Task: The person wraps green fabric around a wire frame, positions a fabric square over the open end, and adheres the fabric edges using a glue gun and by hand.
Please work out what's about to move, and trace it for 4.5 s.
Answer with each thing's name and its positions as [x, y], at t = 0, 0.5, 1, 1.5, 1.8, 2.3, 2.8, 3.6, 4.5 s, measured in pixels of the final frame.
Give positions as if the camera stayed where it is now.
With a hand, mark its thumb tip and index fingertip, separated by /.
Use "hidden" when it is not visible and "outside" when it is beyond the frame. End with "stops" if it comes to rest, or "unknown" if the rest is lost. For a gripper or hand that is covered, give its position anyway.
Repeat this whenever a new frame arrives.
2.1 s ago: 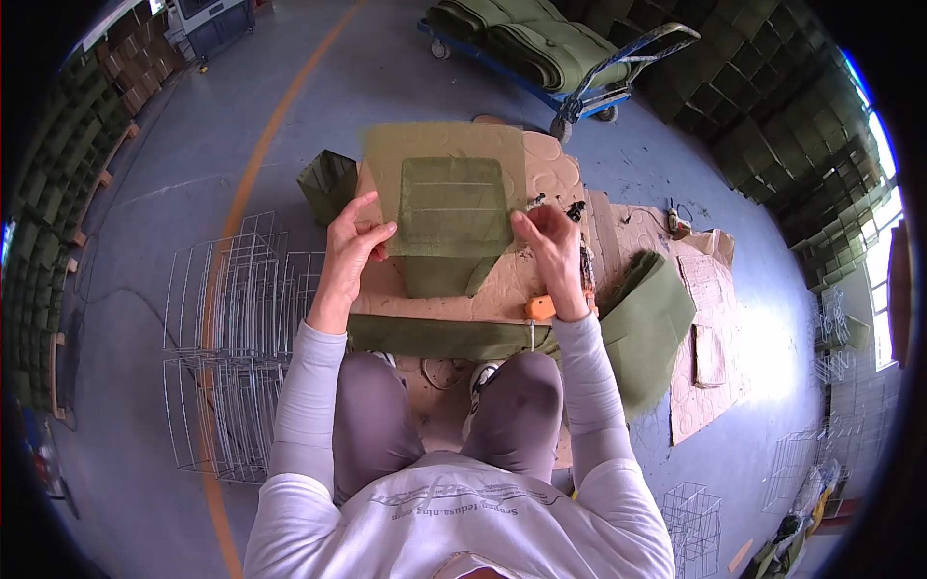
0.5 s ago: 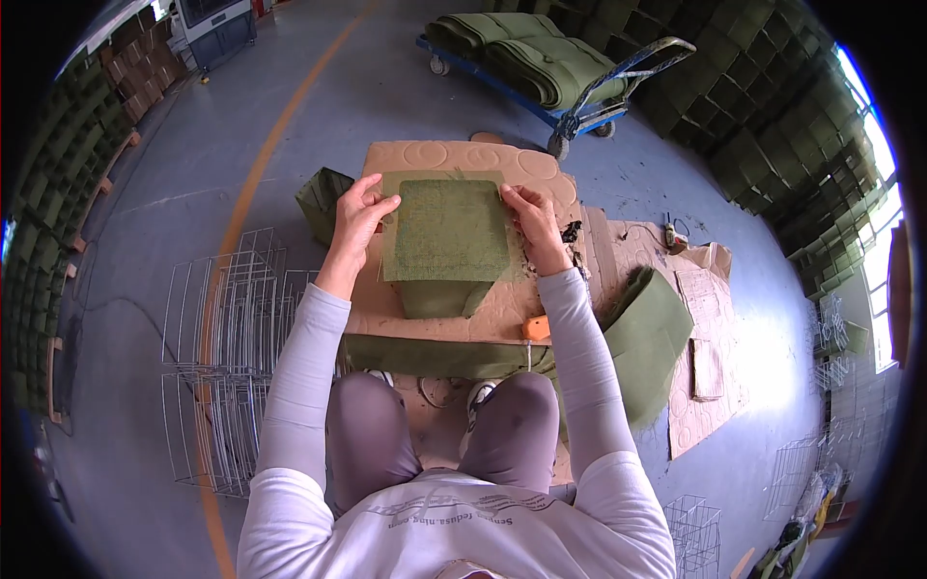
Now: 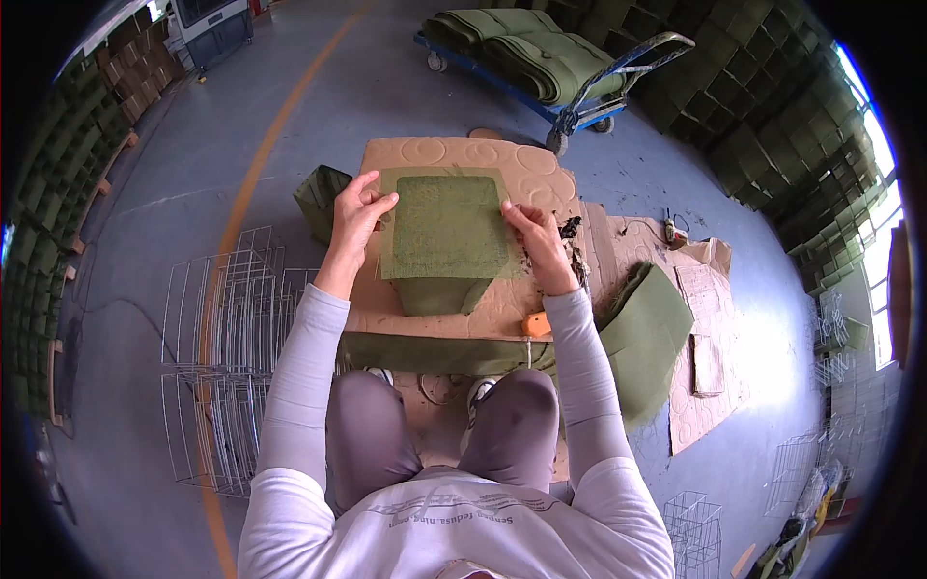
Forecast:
left hand: [396, 196]/[379, 173] [390, 191]/[378, 173] [394, 194]/[379, 172] [394, 195]/[379, 173] [393, 195]/[378, 173] [394, 196]/[377, 176] [391, 208]/[374, 186] [440, 290]/[419, 218] [434, 289]/[420, 225]
right hand: [507, 202]/[502, 223] [509, 206]/[500, 217] [513, 192]/[500, 203] [499, 176]/[492, 184] [502, 167]/[500, 144] [478, 192]/[480, 162] [459, 226]/[466, 183] [409, 318]/[427, 224] [437, 308]/[453, 235]

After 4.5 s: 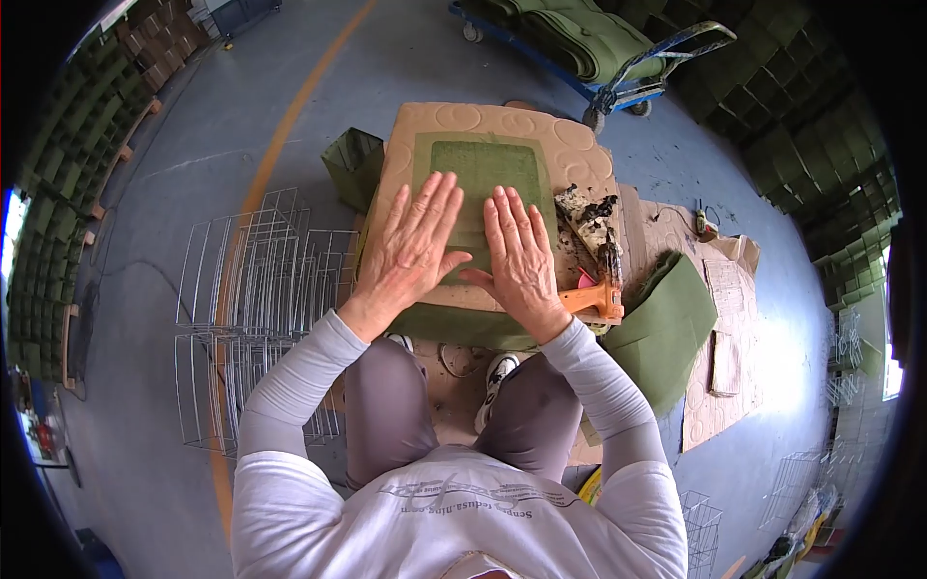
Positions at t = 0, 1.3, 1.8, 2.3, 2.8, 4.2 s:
left hand: [467, 256]/[457, 187] [480, 314]/[489, 287] [488, 379]/[504, 370] [488, 390]/[506, 379] [477, 404]/[507, 389] [491, 407]/[503, 399]
right hand: [468, 276]/[491, 201] [514, 291]/[515, 247] [506, 361]/[500, 345] [515, 369]/[518, 356] [515, 381]/[518, 361] [510, 386]/[529, 382]

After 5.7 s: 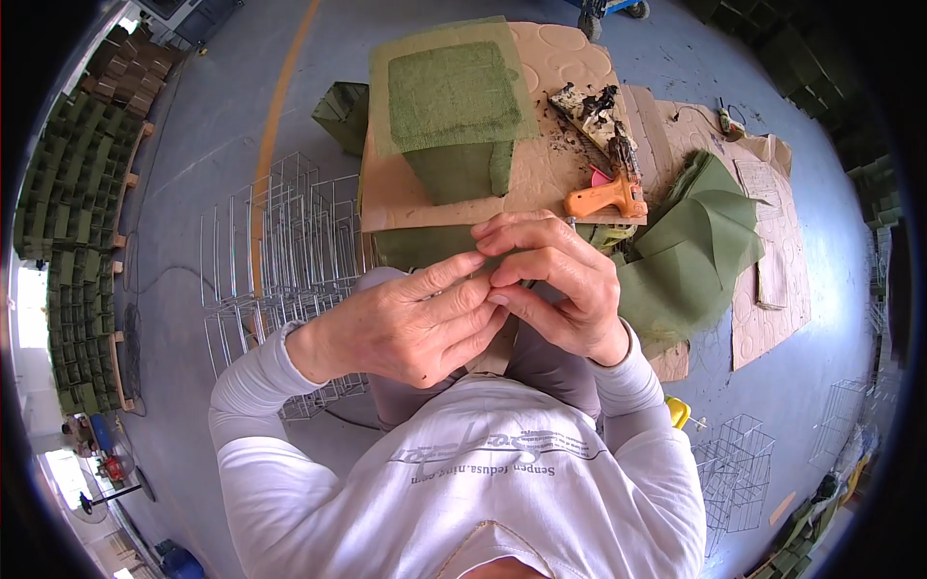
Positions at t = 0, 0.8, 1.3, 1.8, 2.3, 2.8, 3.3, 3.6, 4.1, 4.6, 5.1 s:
green fabric square: [450, 91] [450, 91] [450, 91] [450, 91] [450, 91] [450, 91] [450, 91] [450, 91] [450, 91] [457, 88] [484, 91]
wire frame wrapped in green fabric: [455, 127] [455, 127] [455, 127] [455, 127] [455, 127] [455, 127] [455, 127] [455, 127] [455, 127] [460, 121] [485, 122]
left hand: [473, 326]/[488, 312] [475, 314]/[477, 302] [471, 317]/[489, 294] [475, 320]/[487, 306] [481, 335]/[495, 316] [476, 330]/[497, 309] [466, 318]/[474, 304] [468, 323]/[490, 301] [373, 91]/[373, 75] [405, 54]/[410, 52] [367, 89]/[357, 63]
right hand: [491, 295]/[501, 277] [493, 283]/[502, 278] [514, 296]/[529, 292] [549, 267]/[541, 271] [535, 270]/[543, 263] [531, 270]/[542, 256] [530, 271]/[523, 266] [526, 278]/[520, 273] [525, 188]/[533, 151] [503, 175]/[522, 136] [590, 40]/[580, 24]

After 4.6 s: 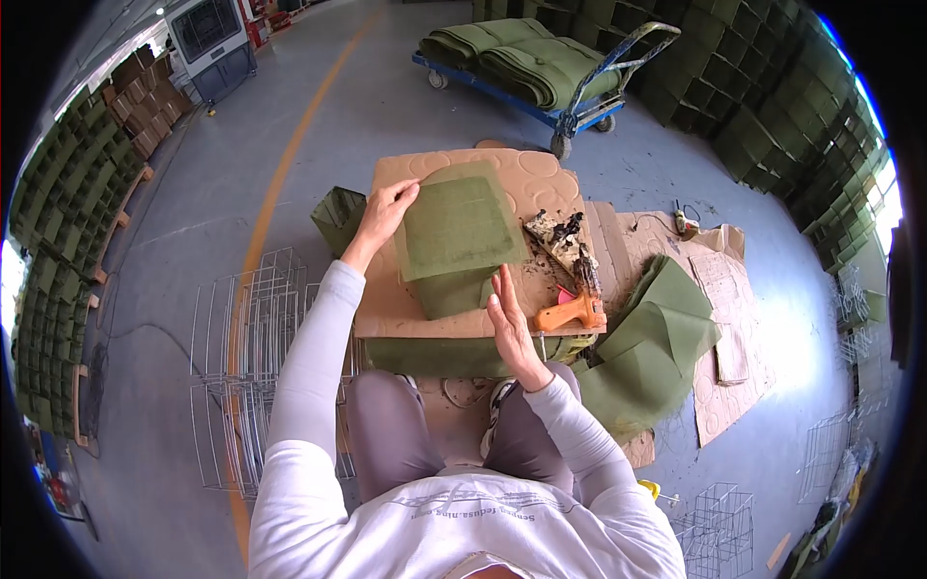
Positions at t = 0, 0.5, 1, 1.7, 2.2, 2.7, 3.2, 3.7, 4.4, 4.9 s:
green fabric square: [456, 221] [478, 226] [461, 226] [465, 225] stops
wire frame wrapped in green fabric: [456, 250] [478, 253] [462, 253] [466, 251] stops
left hand: [418, 185]/[419, 181] [395, 219]/[387, 193] [479, 216]/[452, 191] [468, 201]/[447, 180] [458, 204]/[446, 180] stops
right hand: [491, 298]/[506, 265] [565, 186]/[558, 169] [478, 208]/[487, 177] [479, 198]/[488, 170] [463, 198]/[473, 171] [465, 193]/[477, 168] unknown

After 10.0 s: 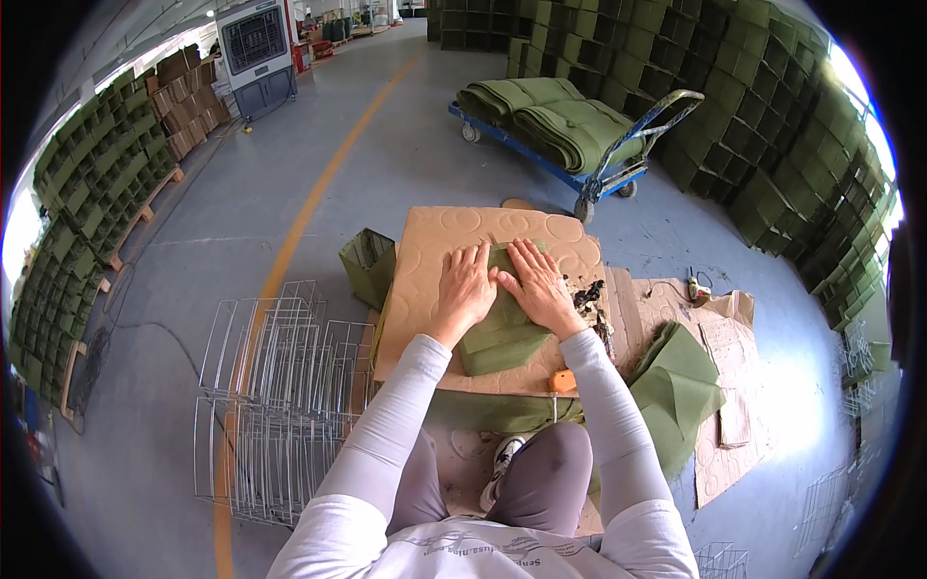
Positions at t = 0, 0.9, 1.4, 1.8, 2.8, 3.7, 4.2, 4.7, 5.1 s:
left hand: [493, 270]/[485, 242] [495, 269]/[484, 242] [493, 270]/[484, 242] [494, 270]/[483, 242] [449, 292]/[429, 271] [412, 256]/[434, 267] [449, 286]/[448, 284] [488, 285]/[480, 251] [488, 335]/[510, 296]

